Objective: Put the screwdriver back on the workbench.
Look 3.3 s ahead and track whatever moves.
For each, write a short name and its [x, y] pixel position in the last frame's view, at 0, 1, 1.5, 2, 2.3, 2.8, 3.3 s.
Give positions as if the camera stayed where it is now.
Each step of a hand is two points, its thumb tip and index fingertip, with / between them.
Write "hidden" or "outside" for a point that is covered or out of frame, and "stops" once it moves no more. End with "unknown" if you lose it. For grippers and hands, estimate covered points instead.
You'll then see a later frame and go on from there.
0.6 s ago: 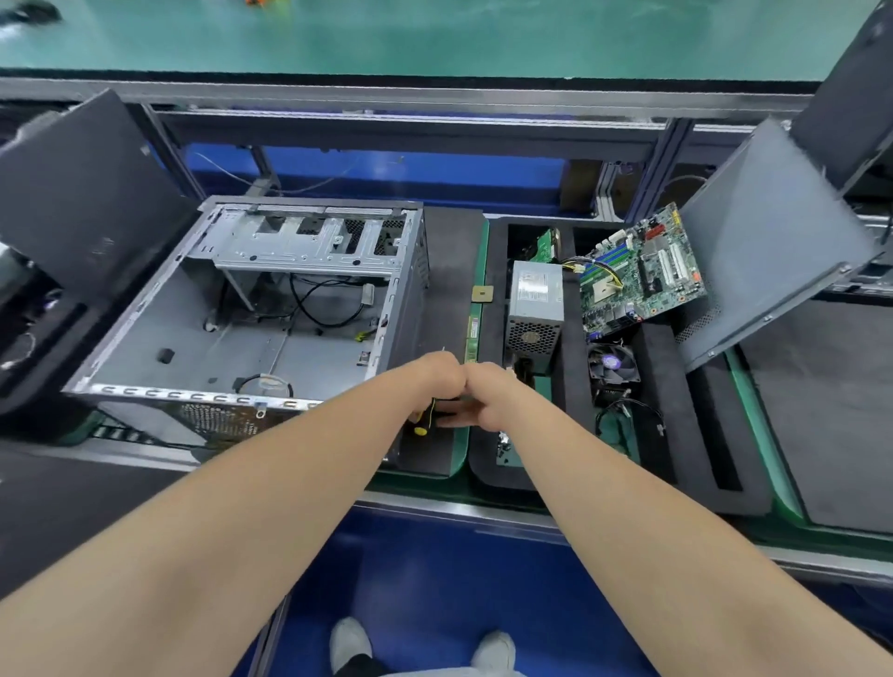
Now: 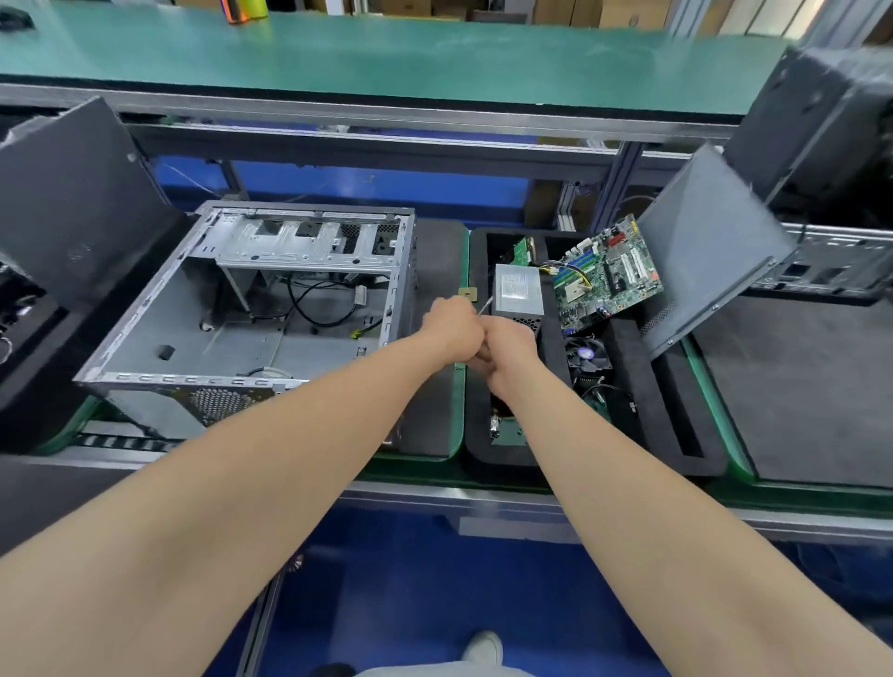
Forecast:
screwdriver with black and yellow handle: [476, 320] [2, 491] outside outside outside hidden hidden
left hand: [462, 329]/[472, 332] outside outside outside [68, 559]/[88, 540] [186, 497]/[189, 492] [186, 498]/[182, 498]
right hand: [467, 338]/[466, 328] [25, 528]/[38, 497] outside outside [141, 550]/[130, 550] [198, 495]/[230, 491] [196, 495]/[220, 496]

